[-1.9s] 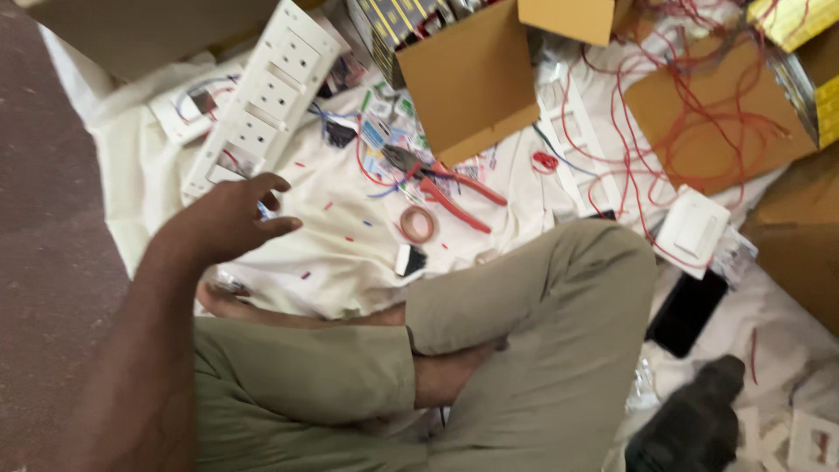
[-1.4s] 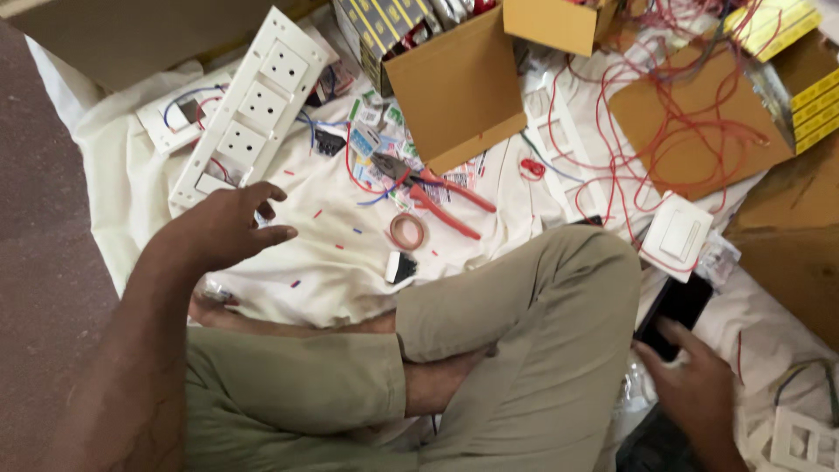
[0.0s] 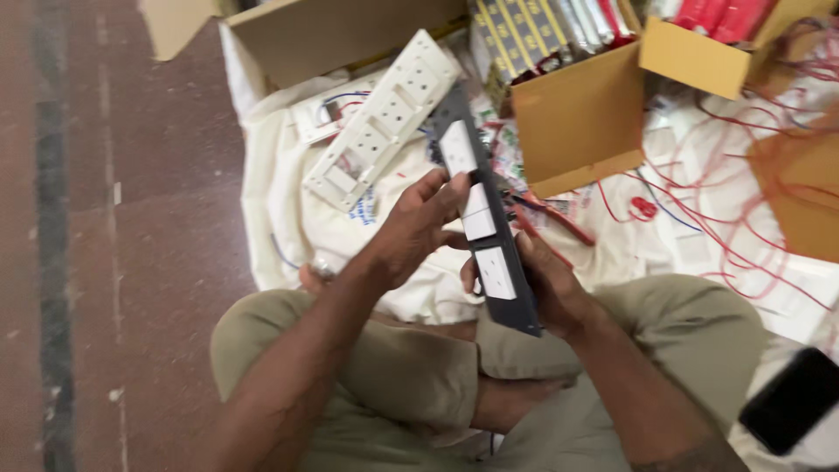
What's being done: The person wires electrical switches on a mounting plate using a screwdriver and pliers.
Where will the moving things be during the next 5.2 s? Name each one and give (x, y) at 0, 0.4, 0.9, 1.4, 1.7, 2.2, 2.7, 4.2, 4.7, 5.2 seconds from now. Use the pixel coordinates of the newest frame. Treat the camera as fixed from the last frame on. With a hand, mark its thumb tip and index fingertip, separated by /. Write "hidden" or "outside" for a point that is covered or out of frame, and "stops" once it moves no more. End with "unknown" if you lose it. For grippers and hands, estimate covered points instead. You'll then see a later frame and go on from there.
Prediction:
black switch mounting plate with white sockets: (482, 216) (419, 182) (439, 235) (428, 211) (409, 202) (428, 216) (409, 187) (414, 202) stops
yellow screwdriver: hidden hidden hidden (519, 234) (505, 220) (510, 210) (513, 198) (503, 222) (488, 214) (487, 213)
looped red wire piece: hidden (477, 133) (517, 238) (483, 177) (450, 157) (447, 158) (417, 139) (440, 157) (443, 159) (449, 162)
left hand: (459, 182)/(475, 182) (411, 147)/(408, 142) (446, 178)/(442, 207) (413, 154)/(435, 178) (382, 128)/(432, 172) (424, 155)/(459, 172) (373, 134)/(434, 125) (402, 143)/(435, 165) (403, 141)/(434, 164) (412, 142)/(437, 170)
right hand: (533, 239)/(473, 247) (460, 263)/(455, 256) (482, 224)/(485, 210) (497, 184)/(497, 184) (483, 176)/(481, 187) (493, 168)/(484, 165) (470, 196)/(478, 198) (491, 228)/(497, 205) (475, 217)/(482, 202) (475, 217)/(480, 201)

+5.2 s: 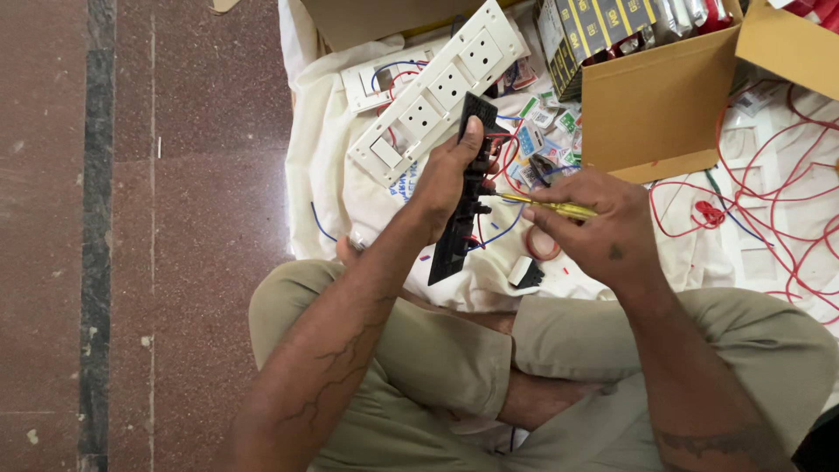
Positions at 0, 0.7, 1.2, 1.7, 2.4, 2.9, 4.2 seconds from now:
yellow screwdriver: (545, 205) (522, 220) (542, 201) (524, 214) (528, 214) (529, 223) (590, 201)
looped red wire piece: (507, 147) (507, 161) (505, 154) (513, 162) (516, 165) (519, 175) (513, 160)
left hand: (472, 122)/(491, 154) (484, 133)/(496, 157) (475, 126)/(491, 164) (484, 133)/(501, 166) (490, 135)/(499, 170) (495, 146)/(496, 179) (481, 135)/(499, 163)
right hand: (532, 207)/(539, 191) (515, 227)/(535, 219) (540, 200)/(533, 200) (532, 218)/(538, 240) (535, 211)/(535, 224) (529, 222)/(534, 237) (539, 228)/(557, 223)

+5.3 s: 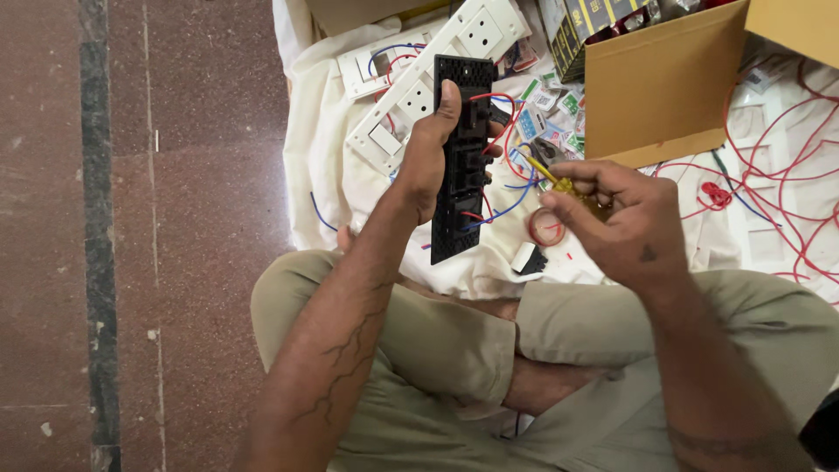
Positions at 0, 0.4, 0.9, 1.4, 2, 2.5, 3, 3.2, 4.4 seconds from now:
black switch mounting plate with white sockets: (463, 159) (469, 160) (473, 165) (471, 174) stops
yellow screwdriver: (558, 182) (559, 197) (554, 192) (548, 194) (534, 209) (529, 200) (549, 199) (534, 196) (552, 191)
looped red wire piece: (503, 114) (510, 113) (520, 128) (516, 139) stops
left hand: (444, 85)/(493, 112) (448, 85)/(501, 116) (472, 94)/(507, 140) (482, 108)/(498, 148) (491, 120)/(500, 159) (481, 115)/(499, 156) stops
right hand: (554, 201)/(556, 173) (538, 204)/(553, 184) (539, 197)/(552, 177) (533, 201)/(542, 179) (526, 210)/(535, 218) (530, 201)/(529, 221) (535, 206)/(540, 188) (535, 197)/(537, 201) (543, 205)/(543, 186)

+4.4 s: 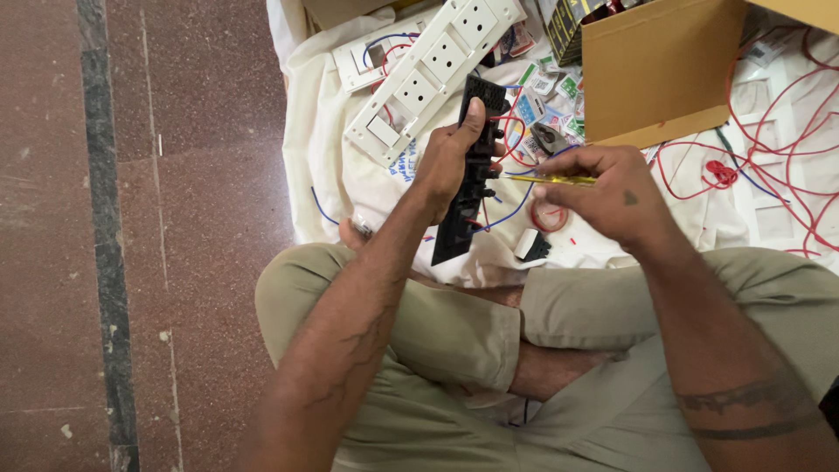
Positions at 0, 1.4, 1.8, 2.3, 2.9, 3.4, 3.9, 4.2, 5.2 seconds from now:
black switch mounting plate with white sockets: (471, 169) (522, 177) (535, 168) (531, 186) (499, 190) (505, 182) (502, 187) (499, 186) (490, 189)
yellow screwdriver: (549, 180) (592, 160) (592, 163) (619, 164) (591, 154) (584, 155) (570, 160) (560, 160) (557, 167)
looped red wire piece: (514, 131) (573, 140) (576, 148) (584, 141) (549, 138) (551, 134) (554, 140) (548, 142) (536, 145)
left hand: (476, 103)/(496, 142) (533, 111)/(545, 161) (564, 126)/(553, 163) (538, 120)/(557, 174) (500, 121)/(524, 161) (511, 115)/(534, 164) (518, 125)/(530, 170) (515, 122)/(523, 169) (508, 123)/(504, 181)
right hand: (540, 194)/(540, 175) (552, 165)/(555, 173) (561, 167)/(565, 175) (577, 159)/(578, 164) (598, 168)/(598, 150) (581, 151)/(586, 147) (588, 150)/(588, 160) (570, 161)/(569, 170) (562, 151)/(560, 169)

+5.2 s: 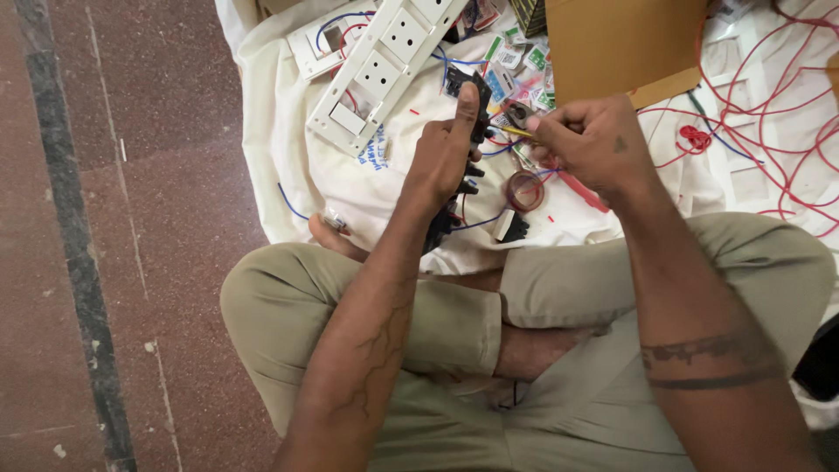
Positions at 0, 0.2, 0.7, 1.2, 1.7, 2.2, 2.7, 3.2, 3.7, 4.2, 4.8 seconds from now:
black switch mounting plate with white sockets: (460, 164) (457, 164) (460, 163) (461, 164) (462, 165) (457, 171) (445, 155) (447, 136) (447, 133) (448, 129) (441, 128)
yellow screwdriver: (527, 134) (532, 132) (532, 131) (527, 131) (524, 140) (592, 118) (518, 134) (526, 156) (523, 158) (505, 170) (500, 160)
looped red wire piece: (503, 110) (506, 106) (503, 109) (501, 109) (502, 111) (510, 105) (485, 106) stops
left hand: (468, 89)/(476, 152) (459, 88)/(474, 146) (462, 89)/(473, 150) (462, 89)/(471, 155) (464, 91)/(477, 156) (455, 91)/(468, 153) (408, 76)/(460, 115) (395, 67)/(467, 82) (418, 64)/(469, 101) (416, 73)/(471, 104) (404, 71)/(462, 91)
right hand: (531, 116)/(532, 135) (537, 121)/(535, 133) (548, 114)/(539, 128) (540, 119)/(538, 136) (532, 142)/(530, 145) (524, 114)/(522, 130) (527, 154)/(521, 139) (517, 164)/(524, 151) (504, 171)/(512, 147) (502, 177)/(517, 173) (511, 159)/(511, 179)

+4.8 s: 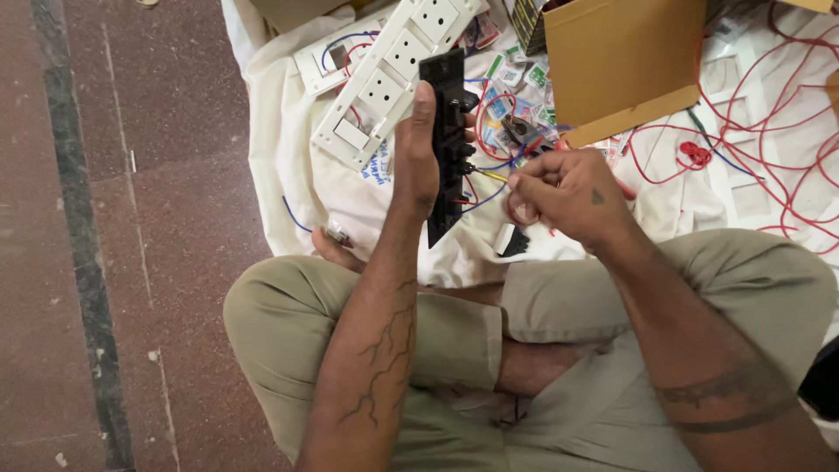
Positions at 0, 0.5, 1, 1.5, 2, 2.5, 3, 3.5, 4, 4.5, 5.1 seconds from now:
black switch mounting plate with white sockets: (447, 147) (446, 148) (446, 146) (446, 144) (444, 140) (449, 139) (419, 137) (438, 147) stops
yellow screwdriver: (503, 178) (506, 176) (524, 172) (511, 178) (529, 157) (520, 160) (545, 192) (543, 178) (518, 200) (497, 197) (518, 190)
left hand: (414, 92)/(467, 112) (412, 92)/(463, 109) (413, 89)/(464, 108) (412, 88)/(465, 108) (381, 85)/(470, 99) (418, 90)/(470, 109) (371, 93)/(416, 85) (426, 82)/(448, 103) (428, 86)/(468, 115) (423, 89)/(460, 115) (420, 91)/(457, 114)
right hand: (515, 178)/(514, 197) (517, 171)/(520, 191) (515, 178)/(514, 176) (513, 185)/(512, 184) (484, 181)/(495, 192) (497, 195)/(505, 203) (507, 196)/(504, 200) (554, 197)/(541, 169) (509, 205)/(502, 202) (498, 210)/(503, 199) (506, 195)/(506, 205)

